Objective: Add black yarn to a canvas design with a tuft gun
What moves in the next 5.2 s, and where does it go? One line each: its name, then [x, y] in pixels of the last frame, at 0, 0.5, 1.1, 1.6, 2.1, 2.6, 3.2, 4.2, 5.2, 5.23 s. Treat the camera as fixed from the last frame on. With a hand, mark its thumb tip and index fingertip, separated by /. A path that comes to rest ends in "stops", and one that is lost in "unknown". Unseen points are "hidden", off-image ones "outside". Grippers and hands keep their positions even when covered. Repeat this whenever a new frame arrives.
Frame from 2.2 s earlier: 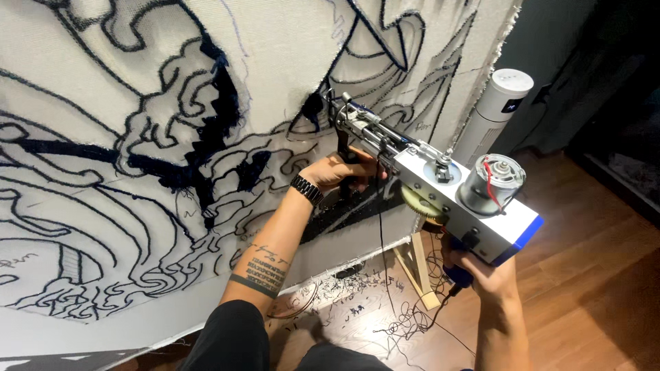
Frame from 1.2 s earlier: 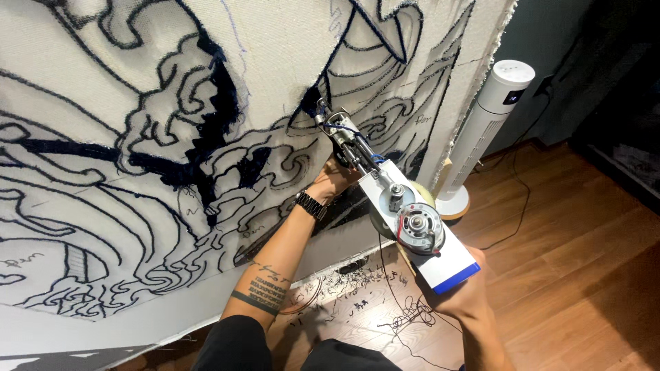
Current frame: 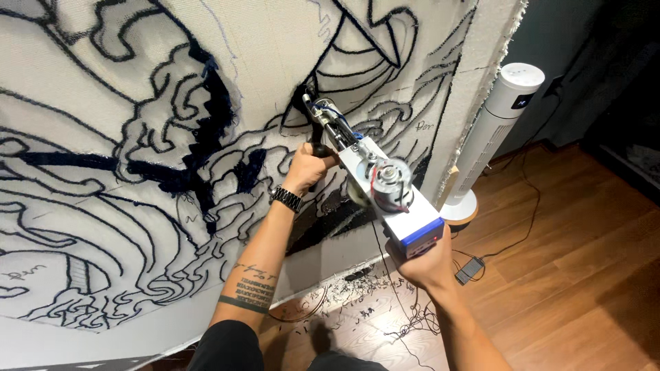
white and blue tufting gun: [376, 177] [355, 180] [367, 171] [364, 166] [390, 173] [456, 194] [487, 206] [484, 219] [458, 270] [457, 271]
black yarn strand: [379, 253] [385, 274] [386, 273] [387, 272] [379, 232] [391, 227] [406, 231] [420, 242] [395, 310] [392, 311]
left hand: [336, 161]/[330, 163] [321, 155]/[316, 159] [320, 145]/[318, 158] [317, 136]/[315, 155] [350, 153]/[342, 151] [393, 184]/[396, 191] [341, 146]/[314, 106] [324, 160]/[306, 123] [391, 264]/[393, 245] [390, 266]/[392, 255]
right hand: [393, 246]/[404, 240] [379, 239]/[384, 212] [384, 230]/[392, 220] [386, 225]/[403, 223] [408, 232]/[423, 230] [471, 256]/[473, 240] [501, 272]/[500, 241] [498, 295]/[496, 263] [496, 342]/[482, 312] [493, 344]/[483, 315]

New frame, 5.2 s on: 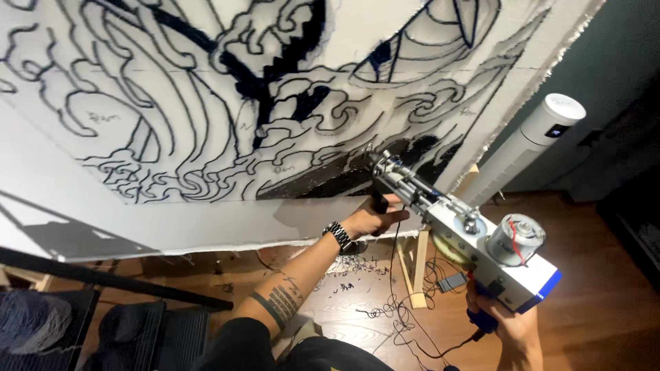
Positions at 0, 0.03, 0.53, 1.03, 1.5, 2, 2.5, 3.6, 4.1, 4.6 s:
white and blue tufting gun: [464, 237] [463, 238] [450, 243] [461, 248] [446, 250] [416, 236] [416, 179] [379, 161] [372, 148] [399, 176]
black yarn strand: [394, 258] [392, 257] [376, 265] [378, 270] [378, 269] [355, 250] [344, 189] [319, 188] [321, 179] [332, 187]
left hand: [406, 218]/[411, 206] [404, 218]/[407, 214] [389, 223]/[393, 228] [392, 230]/[397, 234] [383, 233]/[385, 222] [358, 198]/[344, 202] [358, 151]/[345, 155] [331, 143]/[341, 144] [323, 131]/[325, 135] [341, 70]/[330, 24]
right hand: [477, 298]/[473, 275] [473, 300]/[472, 278] [472, 305]/[459, 280] [486, 320]/[465, 285] [450, 312]/[450, 293] [404, 289]/[413, 304] [396, 241]/[396, 225] [359, 219]/[359, 206] [355, 206]/[357, 199] [383, 237]/[383, 218]

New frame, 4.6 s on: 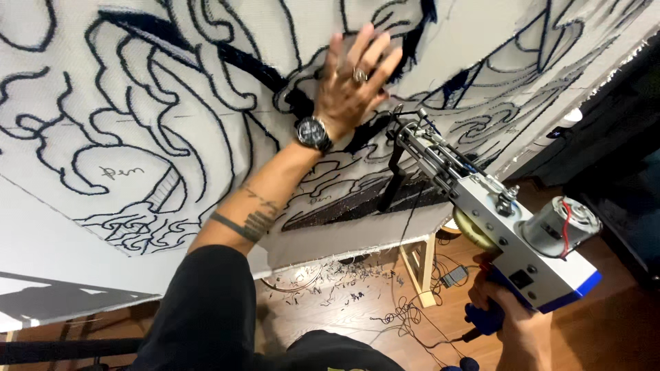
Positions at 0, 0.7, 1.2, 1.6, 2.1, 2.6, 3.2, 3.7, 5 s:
white and blue tufting gun: [490, 214] [524, 225] [528, 228] [528, 228] [510, 216] [493, 212] [479, 213] [463, 204] [456, 193]
black yarn strand: [405, 227] [430, 238] [443, 235] [446, 238] [428, 234] [410, 232] [408, 234] [388, 228] [387, 219]
left hand: [392, 93]/[398, 48] [374, 96]/[417, 80] [400, 102]/[417, 69] [411, 57]/[433, 14] [381, 83]/[377, 42] [414, 203]/[426, 185] [405, 190]/[406, 186] [390, 170]/[373, 186] [380, 162]/[362, 187]
right hand: [482, 282]/[476, 260] [518, 298]/[506, 276] [517, 300]/[511, 279] [519, 302]/[514, 277] [507, 295]/[499, 266] [499, 281]/[484, 256] [481, 285]/[469, 255] [462, 271]/[456, 247] [456, 260]/[451, 235]

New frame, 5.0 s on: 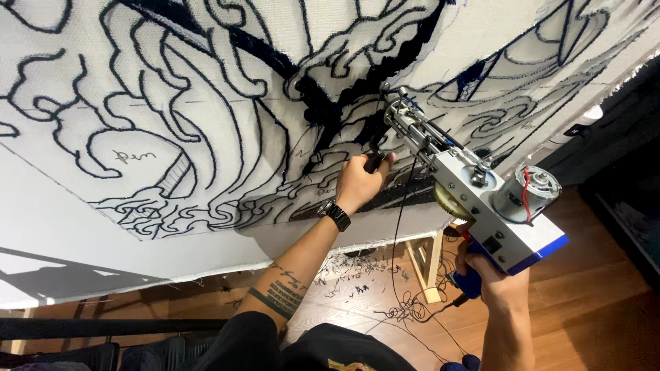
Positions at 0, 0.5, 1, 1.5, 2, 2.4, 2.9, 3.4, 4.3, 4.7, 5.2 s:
white and blue tufting gun: [471, 188] [467, 172] [463, 173] [482, 193] [481, 186] [473, 171] [456, 168] [457, 167] [457, 160] [491, 185] [512, 199]
black yarn strand: [399, 211] [394, 204] [391, 199] [406, 214] [399, 215] [403, 202] [390, 199] hidden hidden [401, 206] [425, 214]
left hand: [395, 154]/[375, 178] [380, 146]/[354, 168] [376, 141]/[352, 163] [388, 161]/[370, 180] [387, 154]/[362, 175] [382, 144]/[359, 165] [372, 127]/[355, 152] [372, 128]/[353, 154] [372, 118]/[351, 146] [365, 112]/[366, 122] [389, 71]/[380, 63]
right hand: [469, 255]/[465, 230] [459, 242]/[452, 219] [455, 240]/[449, 218] [483, 270]/[484, 235] [478, 261]/[473, 229] [463, 242]/[469, 218] [449, 229]/[452, 223] [437, 235]/[440, 221] [442, 225]/[443, 208] [480, 253]/[489, 229] [511, 277]/[504, 243]

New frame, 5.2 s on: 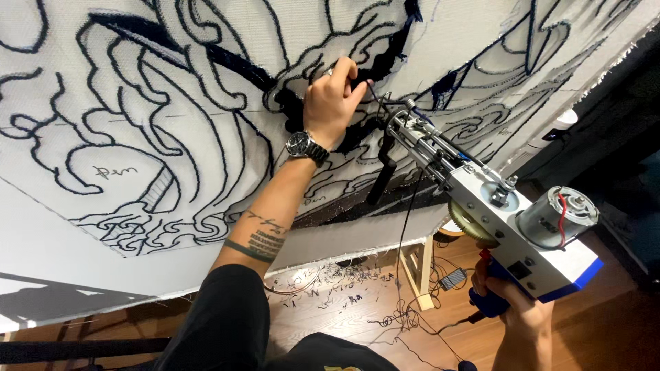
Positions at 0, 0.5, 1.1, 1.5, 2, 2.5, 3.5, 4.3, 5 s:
white and blue tufting gun: [487, 204] [503, 208] [527, 218] [509, 213] [514, 208] [512, 208] [497, 208] [462, 197] [453, 183]
black yarn strand: [406, 222] [414, 224] [426, 227] [436, 207] [428, 223] [426, 227] [407, 226] [388, 218] [385, 215]
left hand: [366, 84]/[357, 77] [381, 78]/[383, 71] [372, 171]/[371, 181] [439, 213]/[446, 222] [427, 239]/[432, 243] [422, 250]/[429, 245] [378, 200]/[383, 185] [365, 180]/[377, 180] [361, 172]/[370, 173]
right hand: [489, 279]/[482, 247] [507, 286]/[499, 249] [531, 303]/[514, 264] [517, 296]/[497, 256] [522, 291]/[506, 257] [517, 290]/[499, 250] [502, 292]/[492, 254] [464, 270]/[458, 243] [447, 254]/[450, 230]

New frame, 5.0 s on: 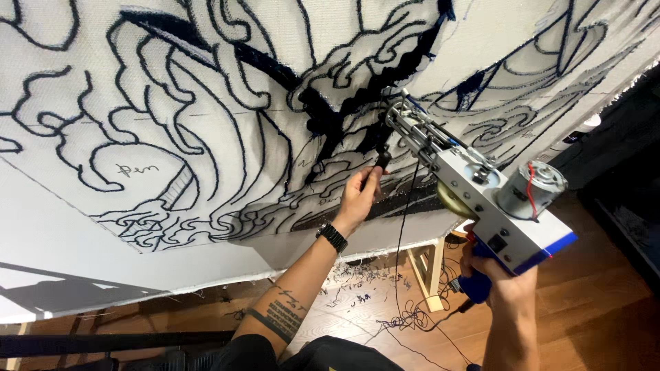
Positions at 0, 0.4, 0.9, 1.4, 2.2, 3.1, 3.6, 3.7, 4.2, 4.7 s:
white and blue tufting gun: [474, 185] [454, 167] [452, 166] [466, 172] [505, 225] [505, 220] [491, 199] [490, 199] [485, 188] [476, 185]
black yarn strand: [403, 216] [393, 212] [396, 230] [386, 227] [415, 239] [416, 238] [399, 226] [403, 226] [400, 223] [406, 212]
left hand: [377, 171]/[387, 173] [367, 154]/[363, 157] [363, 151]/[363, 156] [381, 158]/[377, 159] [434, 200]/[439, 204] [427, 202]/[430, 201] [419, 185]/[419, 186] [418, 183]/[419, 186] [421, 176]/[423, 173] [413, 168]/[411, 168]
right hand: [468, 258]/[471, 234] [441, 225]/[446, 224] [440, 234]/[439, 224] [454, 233]/[460, 229] [518, 299]/[500, 261] [513, 297]/[506, 263] [498, 275]/[497, 244] [497, 272]/[497, 242] [489, 263]/[478, 233] [468, 253]/[468, 231]

